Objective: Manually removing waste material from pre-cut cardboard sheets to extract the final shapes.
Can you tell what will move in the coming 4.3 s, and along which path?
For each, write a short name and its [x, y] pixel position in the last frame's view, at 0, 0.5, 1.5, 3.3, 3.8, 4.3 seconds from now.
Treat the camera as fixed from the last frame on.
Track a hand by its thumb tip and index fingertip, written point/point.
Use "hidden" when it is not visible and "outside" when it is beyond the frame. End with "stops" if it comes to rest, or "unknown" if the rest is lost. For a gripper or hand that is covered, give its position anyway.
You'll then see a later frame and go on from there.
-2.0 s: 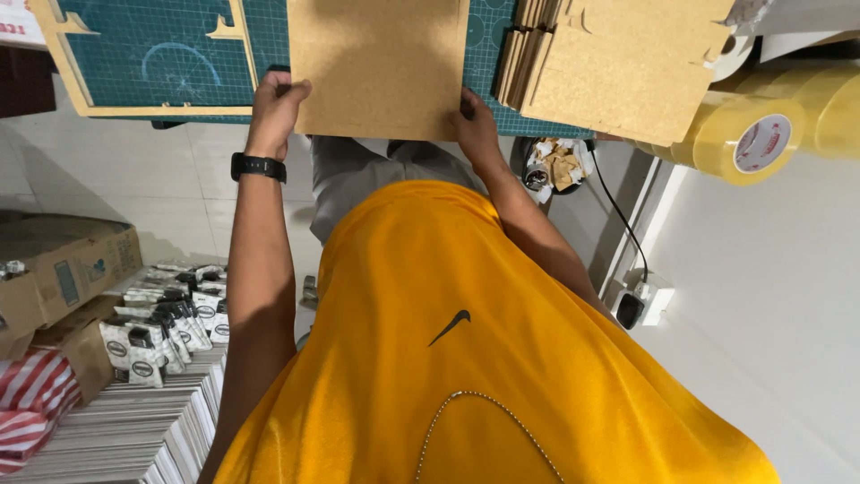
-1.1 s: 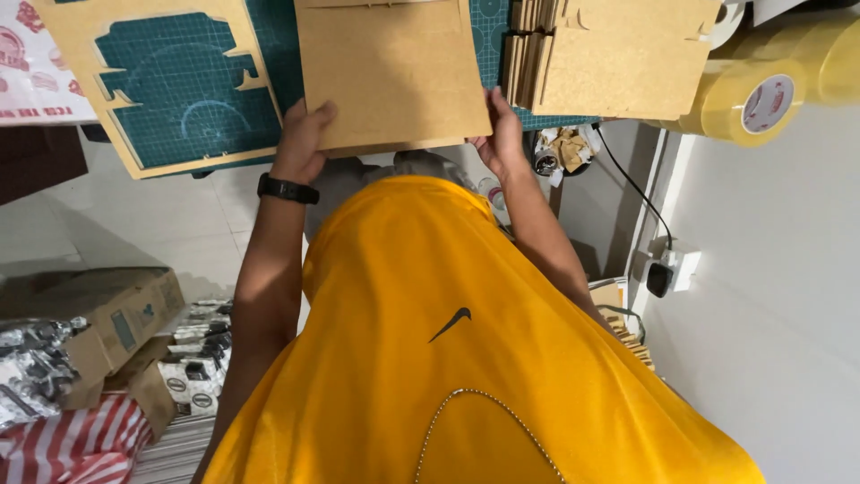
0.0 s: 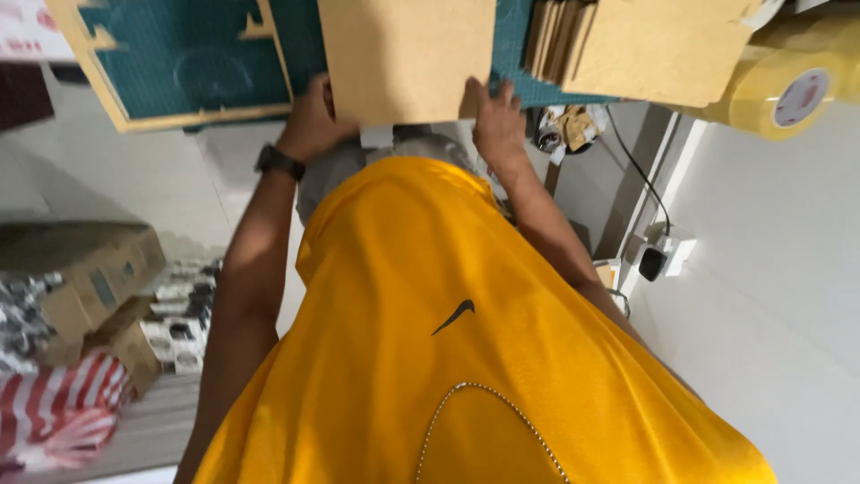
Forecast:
pre-cut brown cardboard sheets: [407, 60] [417, 74] [406, 40] [421, 46] [410, 88] [415, 75]
left hand: [359, 122]/[340, 77] [353, 87]/[341, 81] [359, 79]/[343, 86] [386, 78]/[345, 11] [447, 98]/[427, 64] [455, 100]/[434, 44]
right hand: [485, 126]/[472, 73] [352, 88]/[381, 105] [358, 79]/[380, 90] [494, 79]/[484, 82] [490, 75]/[486, 85] [476, 58]/[464, 72]

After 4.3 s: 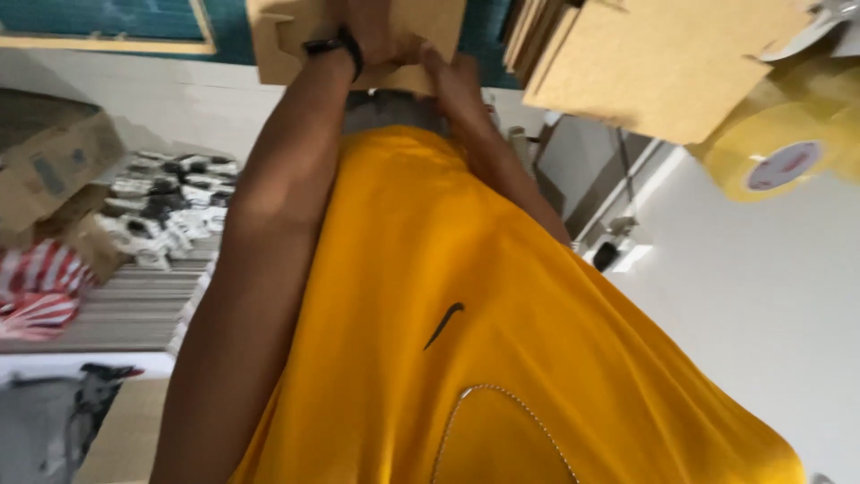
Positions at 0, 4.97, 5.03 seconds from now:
pre-cut brown cardboard sheets: [360, 40] outside outside
left hand: [414, 71]/outside outside outside
right hand: [425, 45]/[416, 51] outside outside

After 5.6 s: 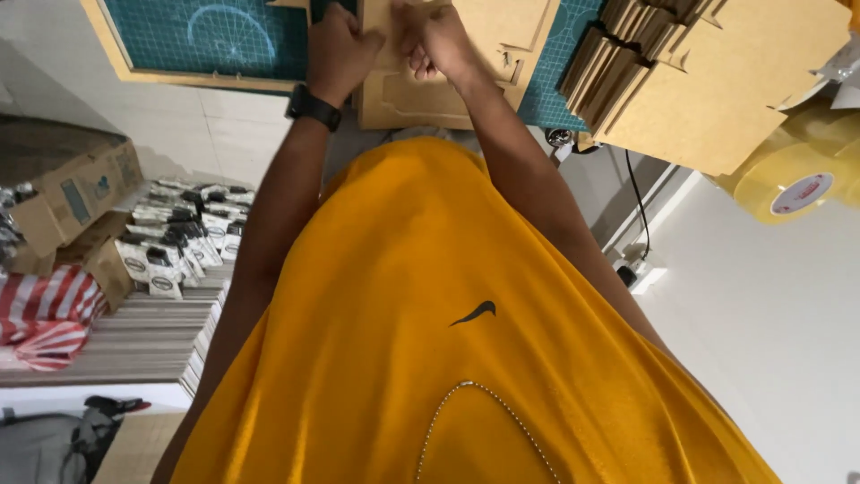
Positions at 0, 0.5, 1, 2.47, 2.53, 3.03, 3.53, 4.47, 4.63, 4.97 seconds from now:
pre-cut brown cardboard sheets: [454, 56] [458, 52] [453, 51] [478, 52] [479, 61] [474, 149] [459, 181] [636, 308] [636, 308] [531, 155]
tabbed cardboard box cutouts: hidden hidden hidden hidden hidden [449, 110] [458, 119] [514, 192] [584, 130] [756, 167]
left hand: [375, 33]/[356, 33] [383, 35]/[377, 31] [375, 34]/[354, 57] [399, 30]/[364, 56] [400, 33]/[371, 56] [408, 105]/[386, 74] [412, 90]/[415, 80] [453, 229]/[428, 173] [462, 132]/[466, 110] [458, 134]/[475, 114]
right hand: [394, 0]/[407, 52] [404, 22]/[404, 36] [374, 59]/[406, 66] [417, 37]/[421, 75] [428, 67]/[431, 89] [496, 100]/[494, 104] [495, 86]/[489, 79] [547, 195]/[545, 180] [631, 167]/[637, 154] [732, 189]/[723, 154]

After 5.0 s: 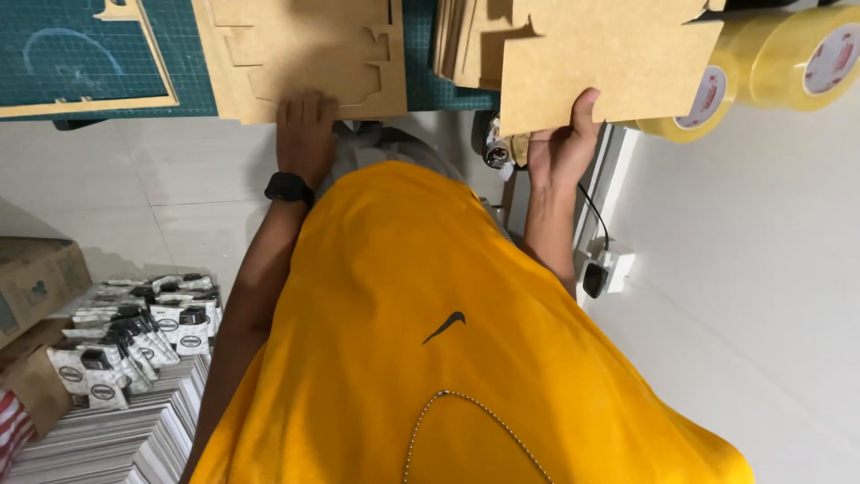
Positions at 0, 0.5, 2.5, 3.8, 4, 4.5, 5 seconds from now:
pre-cut brown cardboard sheets: [304, 56] [309, 56] outside outside outside [226, 4] [232, 21]
tabbed cardboard box cutouts: [607, 60] [570, 42] outside stops
left hand: [326, 130]/[333, 103] [333, 122]/[329, 105] outside [232, 71]/[215, 68] [216, 85]/[208, 98] [271, 92]/[270, 101] [280, 110]/[289, 110]
right hand: [593, 91]/[578, 66] [563, 52]/[537, 41] [351, 36]/[358, 33] [232, 75]/[252, 84] [217, 74]/[244, 84] [282, 97]/[313, 95] [289, 82]/[321, 91]

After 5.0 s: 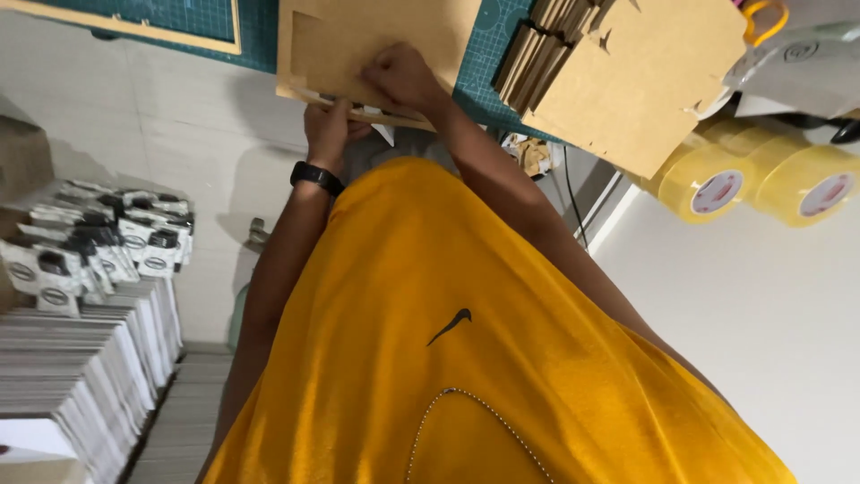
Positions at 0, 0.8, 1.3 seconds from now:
left hand: [349, 100]/[354, 99] [392, 115]/[401, 71] [421, 108]/[431, 44]
right hand: [363, 73]/[392, 91] [437, 110]/[415, 133] [437, 116]/[425, 127]

